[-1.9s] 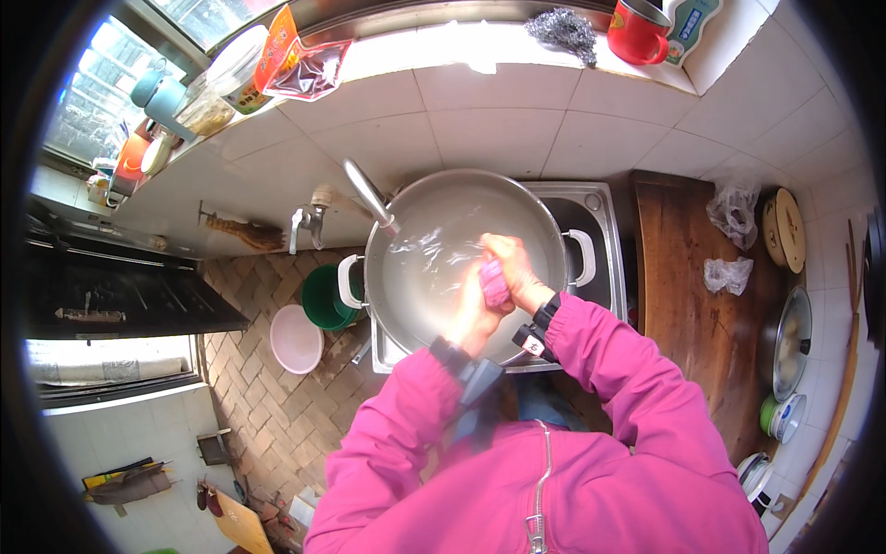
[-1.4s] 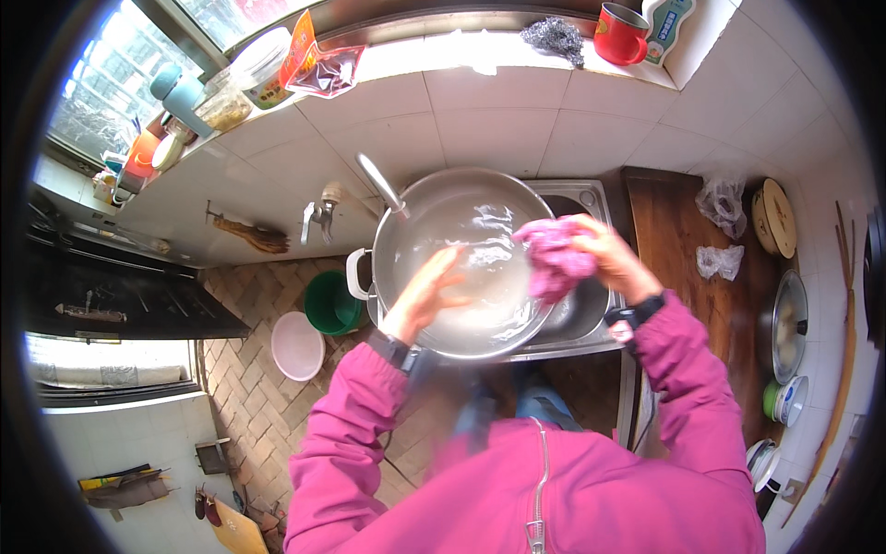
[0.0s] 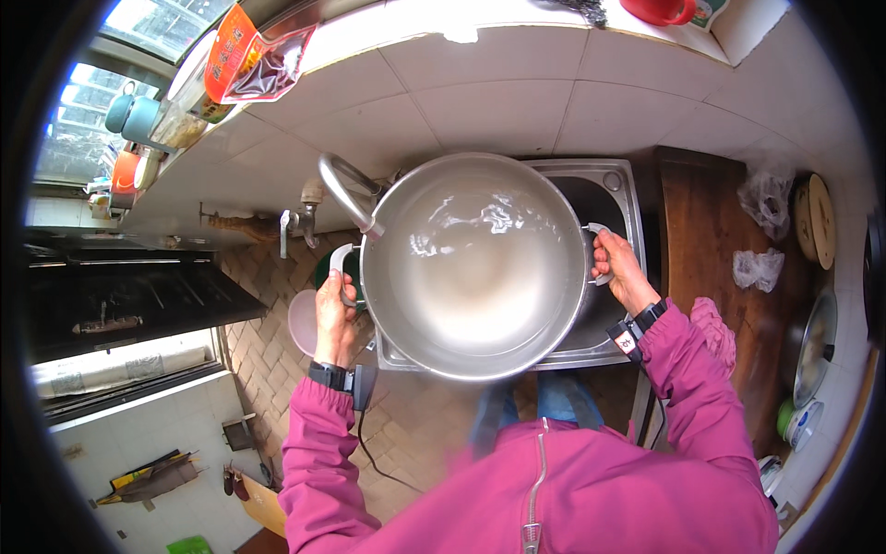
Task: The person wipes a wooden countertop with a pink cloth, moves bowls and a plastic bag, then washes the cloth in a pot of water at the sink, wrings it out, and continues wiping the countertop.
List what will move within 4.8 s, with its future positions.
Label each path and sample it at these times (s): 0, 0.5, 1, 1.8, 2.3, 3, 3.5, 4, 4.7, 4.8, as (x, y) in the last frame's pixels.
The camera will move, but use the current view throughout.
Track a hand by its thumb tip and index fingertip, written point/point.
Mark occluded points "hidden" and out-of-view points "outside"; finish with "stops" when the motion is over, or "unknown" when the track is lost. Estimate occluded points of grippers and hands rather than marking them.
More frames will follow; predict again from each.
large steel pot with two handles: (475, 267) (493, 269) (477, 280) (407, 326) (397, 338) (402, 346) (408, 359) (416, 370) (536, 294) (543, 283)
left hand: (333, 269)/(349, 278) (332, 251)/(352, 260) (294, 271)/(315, 276) (218, 302)/(241, 307) (205, 264)/(228, 277) (213, 239)/(239, 246) (226, 239)/(259, 249) (208, 292)/(239, 295) (354, 265)/(374, 271) (359, 264)/(378, 272)
right hand: (600, 228)/(598, 245) (629, 234)/(625, 252) (632, 237)/(629, 256) (588, 276)/(580, 293) (563, 311)/(559, 324) (554, 325)/(548, 340) (543, 339)/(541, 352) (583, 323)/(579, 340) (724, 260)/(716, 278) (726, 250)/(717, 268)

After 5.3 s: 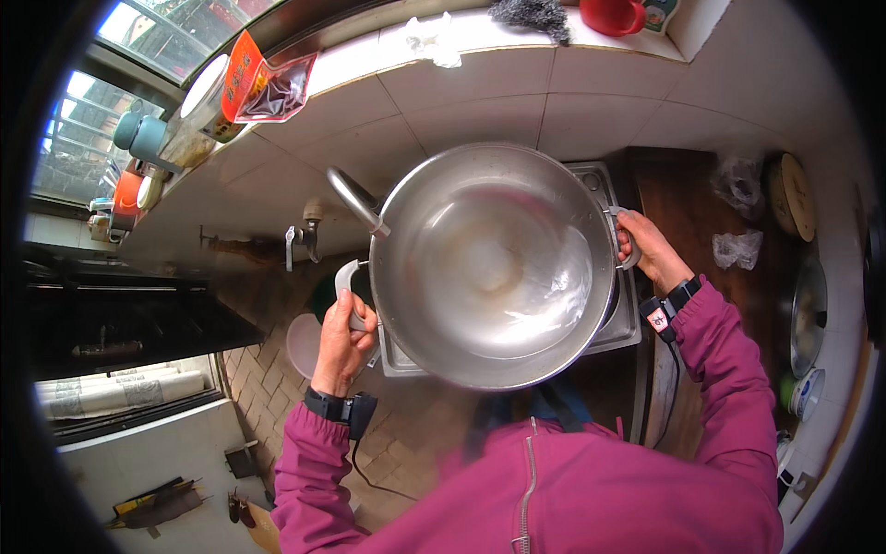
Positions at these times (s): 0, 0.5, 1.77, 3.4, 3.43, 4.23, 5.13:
large steel pot with two handles: (493, 267) (470, 266) (452, 333) (484, 260) (484, 262) (477, 270) (471, 272)
left hand: (339, 288)/(359, 309) (298, 259)/(331, 253) (273, 220)/(305, 213) (355, 298)/(366, 294) (356, 298)/(368, 295) (370, 300)/(382, 296) (379, 300)/(390, 297)
right hand: (620, 211)/(621, 226) (584, 222)/(586, 234) (521, 347)/(525, 353) (601, 206)/(600, 213) (599, 207)/(599, 214) (500, 303)/(487, 278) (488, 293)/(478, 271)

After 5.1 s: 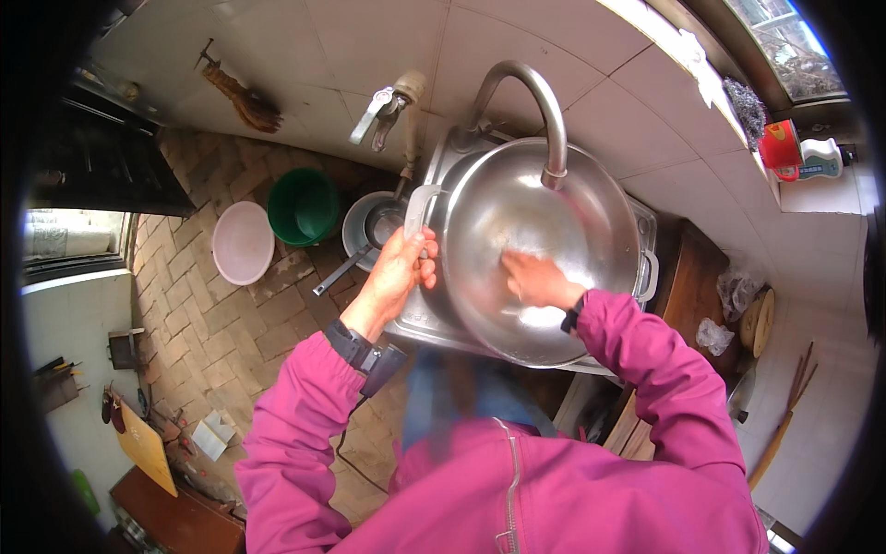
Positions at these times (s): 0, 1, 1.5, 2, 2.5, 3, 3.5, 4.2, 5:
long-handled steel ladle: (379, 233) (379, 233) (379, 233) (381, 237) (367, 245) (333, 262) (260, 384) (663, 297) (584, 266)
left hand: (421, 233)/(433, 235) (293, 334)/(303, 328) (256, 348)/(262, 345) (252, 338)/(258, 336) (252, 330)/(258, 328) (266, 295)/(270, 285) (226, 343)/(232, 280) (523, 276)/(543, 237) (357, 288)/(374, 274)
right hand: (511, 274)/(506, 246) (471, 399)/(455, 391) (352, 277)/(351, 282) (384, 282)/(391, 282) (381, 285)/(382, 289) (366, 337)/(369, 337) (376, 485)/(368, 473) (648, 412)/(648, 402) (593, 397)/(605, 384)

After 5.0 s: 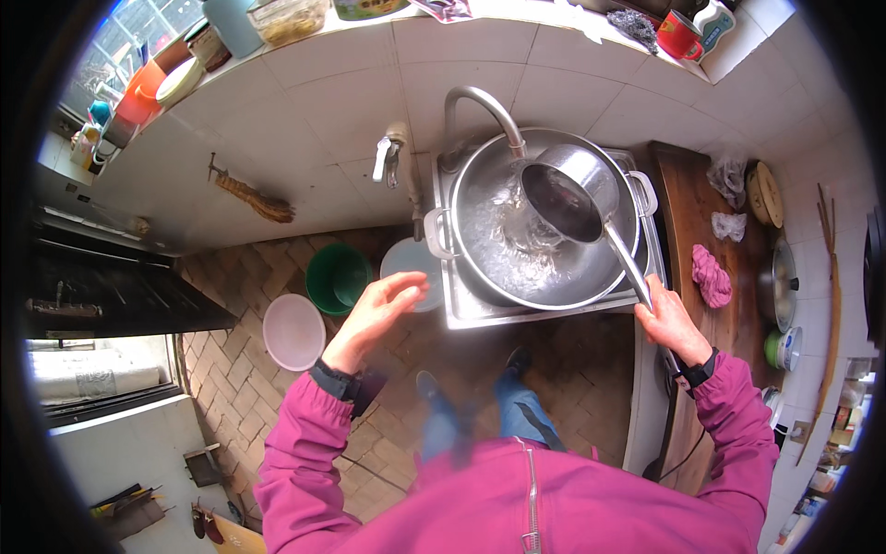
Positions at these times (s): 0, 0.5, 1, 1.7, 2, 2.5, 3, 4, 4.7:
long-handled steel ladle: (580, 206) (562, 231) (393, 294) (416, 277) (412, 282) (356, 339) (538, 252) (608, 209) (371, 302)
left hand: (417, 290)/(426, 279) (385, 312)/(394, 296) (337, 368)/(343, 362) (347, 401)/(352, 402) (350, 386)/(357, 387) (330, 372)/(338, 373) (351, 347)/(359, 351) (359, 343)/(365, 346) (299, 401)/(306, 403)
right hand: (642, 307)/(646, 293) (626, 379)/(627, 363) (426, 355)/(431, 352) (425, 313)/(427, 314) (434, 323)/(434, 325) (437, 413)/(431, 413) (607, 389)/(601, 382) (650, 300)/(642, 303) (444, 369)/(431, 378)

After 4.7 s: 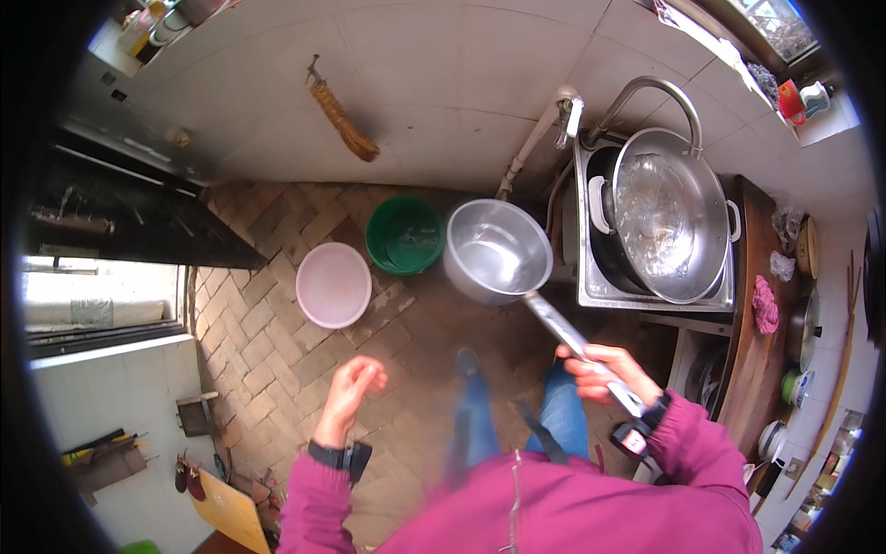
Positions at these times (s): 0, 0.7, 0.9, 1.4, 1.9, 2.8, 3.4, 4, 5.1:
pink cloth: (764, 305) (764, 305) (764, 305) (753, 299) (703, 216) (634, 206) (658, 219) (649, 211) (627, 222)
left hand: (374, 368)/(379, 371) (384, 361)/(387, 364) (473, 314)/(472, 317) (679, 231)/(665, 224) (650, 196)/(620, 188) (635, 223)/(599, 222) (630, 180)/(637, 205) (637, 186)/(644, 196) (629, 208)/(596, 200)
right hand: (586, 347)/(566, 356) (506, 288)/(493, 295) (587, 345)/(567, 347) (749, 316)/(758, 307) (732, 232)/(724, 213) (627, 248)/(625, 224) (680, 214)/(668, 211) (656, 194)/(654, 193) (631, 252)/(633, 224)

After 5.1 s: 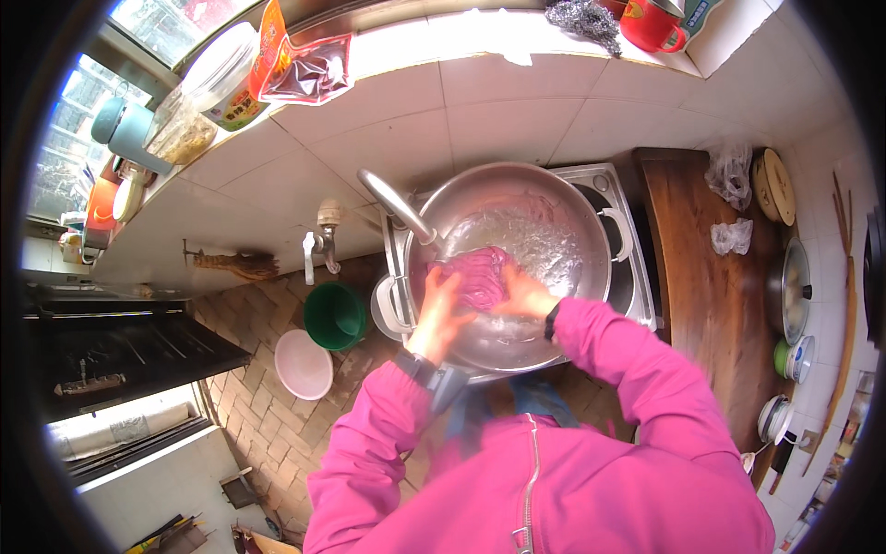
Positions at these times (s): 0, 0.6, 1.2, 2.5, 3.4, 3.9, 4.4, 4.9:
pink cloth: (478, 278) (491, 265) (493, 293) (502, 271) (498, 270) (473, 267) (499, 295) (500, 280)
left hand: (458, 274)/(439, 267) (470, 275)/(452, 273) (477, 250)/(517, 261) (477, 265)/(449, 257) (482, 244)/(496, 243) (470, 265)/(439, 255) (473, 254)/(505, 266) (482, 250)/(493, 250)
right hand: (499, 303)/(499, 269) (517, 288)/(506, 279) (504, 263)/(491, 274) (534, 255)/(537, 243) (495, 254)/(501, 245) (504, 310)/(492, 289) (488, 288)/(483, 289) (502, 248)/(505, 242)

